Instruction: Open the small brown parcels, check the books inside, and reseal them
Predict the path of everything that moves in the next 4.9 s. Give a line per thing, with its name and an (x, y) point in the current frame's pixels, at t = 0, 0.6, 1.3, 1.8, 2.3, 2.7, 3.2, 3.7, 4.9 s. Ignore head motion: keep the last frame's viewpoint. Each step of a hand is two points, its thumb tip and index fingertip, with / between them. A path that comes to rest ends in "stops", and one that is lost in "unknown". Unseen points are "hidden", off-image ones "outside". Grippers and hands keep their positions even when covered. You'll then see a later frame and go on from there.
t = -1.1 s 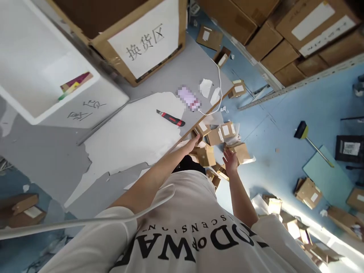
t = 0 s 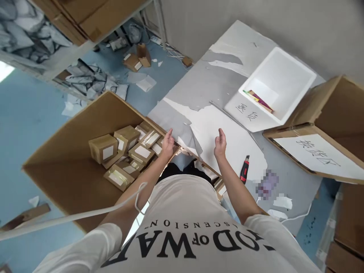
small brown taped parcel: (151, 140) (151, 140) (151, 140) (150, 137) (144, 140) (113, 143) (127, 148) (210, 149) (222, 151)
left hand: (172, 138)/(172, 129) (111, 157)/(115, 148) (139, 146)/(133, 147) (144, 144)/(142, 144) (136, 145)/(137, 145) (96, 155)/(101, 149) (98, 172)/(107, 149) (190, 153)/(194, 138) (207, 150)/(208, 145)
right hand: (218, 137)/(220, 128) (144, 138)/(149, 128) (150, 135)/(153, 131) (153, 136)/(156, 129) (148, 136)/(153, 132) (126, 139)/(132, 130) (151, 161)/(159, 139) (224, 172)/(233, 158) (227, 169)/(230, 164)

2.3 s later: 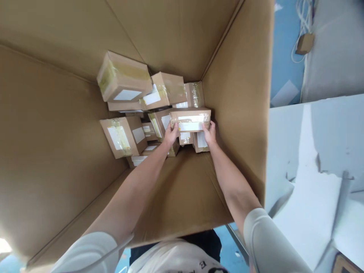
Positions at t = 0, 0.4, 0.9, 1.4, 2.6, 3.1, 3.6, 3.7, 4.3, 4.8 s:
small brown taped parcel: (191, 121) (182, 143) hidden outside (296, 253) (308, 267) (300, 251) (299, 249) (317, 266) outside
left hand: (177, 123)/(176, 120) (132, 171)/(143, 128) unknown
right hand: (203, 124)/(209, 120) (231, 175)/(232, 140) unknown

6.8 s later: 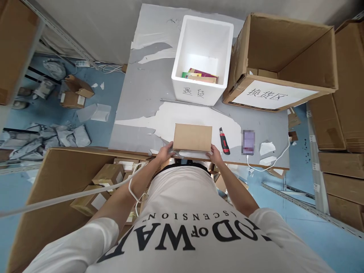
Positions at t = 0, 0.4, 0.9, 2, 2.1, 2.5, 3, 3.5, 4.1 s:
red and black utility knife: (224, 142) (224, 142) (224, 142) (187, 130) (187, 129) (192, 129) (202, 133) (223, 137) (221, 142)
small brown taped parcel: (192, 139) (193, 135) (193, 133) (193, 133) (193, 133) (194, 133) (193, 134) (193, 133) (197, 133)
left hand: (175, 153)/(176, 144) (176, 142)/(177, 140) (182, 136)/(177, 136) (184, 147)/(188, 138) (185, 147)/(189, 138) (185, 148)/(188, 138) (184, 149)/(188, 138) (184, 148)/(188, 138) (190, 144)/(192, 121)
right hand: (207, 153)/(208, 145) (209, 144)/(211, 143) (208, 140)/(210, 143) (193, 135)/(185, 128) (193, 134)/(183, 128) (195, 134)/(183, 129) (205, 135)/(192, 131) (234, 143)/(218, 135) (221, 147)/(222, 138)

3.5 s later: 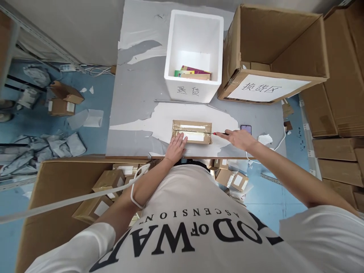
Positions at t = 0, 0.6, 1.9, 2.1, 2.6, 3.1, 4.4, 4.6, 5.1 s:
red and black utility knife: (222, 134) (221, 139) (223, 151) (231, 146) (215, 140) (209, 110) (216, 130) (213, 124) (212, 140)
left hand: (184, 149)/(187, 137) (190, 144)/(189, 121) (191, 142)/(189, 121) (193, 142)/(189, 120) (174, 124)/(175, 121) (183, 148)/(181, 147) (174, 128)/(171, 128) (173, 136)/(168, 133) (189, 142)/(186, 122)
right hand: (233, 139)/(216, 133) (220, 144)/(221, 135) (224, 155)/(221, 147) (230, 149)/(231, 140) (216, 138)/(216, 139) (209, 108)/(208, 109) (215, 129)/(216, 130) (213, 123)/(212, 123) (214, 148)/(216, 135)

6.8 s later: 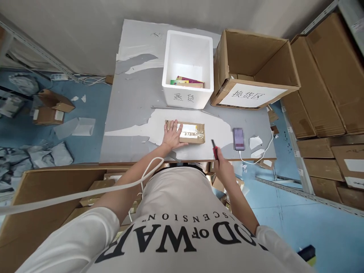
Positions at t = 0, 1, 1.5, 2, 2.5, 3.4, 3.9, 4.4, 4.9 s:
small brown taped parcel: (185, 133) (188, 134) (187, 135) (190, 132) (193, 133) (177, 128) (173, 126) (186, 130) (186, 130)
white foam wrapping sheet: hidden hidden (189, 134) (189, 134) (189, 134) (183, 132) (185, 132) (188, 131) (189, 125)
pink book: hidden hidden hidden hidden hidden hidden hidden (199, 125) (188, 125)
left hand: (189, 143)/(182, 124) (181, 142)/(182, 134) (180, 145)/(181, 148) (183, 147)/(181, 145) (183, 137)/(177, 128) (186, 143)/(167, 128) (187, 141)/(169, 130) unknown
right hand: (217, 161)/(218, 148) (191, 131)/(187, 125) (195, 125)/(194, 124) (199, 120)/(196, 115) (197, 139)/(199, 137) (188, 137)/(194, 130) unknown

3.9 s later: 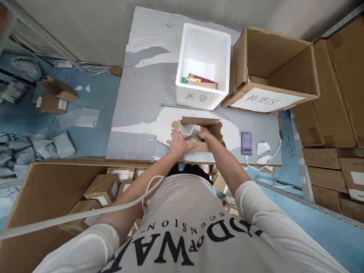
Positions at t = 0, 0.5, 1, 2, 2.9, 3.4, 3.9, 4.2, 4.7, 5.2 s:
white foam wrapping sheet: (198, 134) (205, 134) (202, 128) (156, 132) (148, 135) stops
pink book: hidden (214, 131) (207, 133) (214, 143) (207, 133) (211, 142) (213, 146) (217, 147) (215, 143) (224, 142)

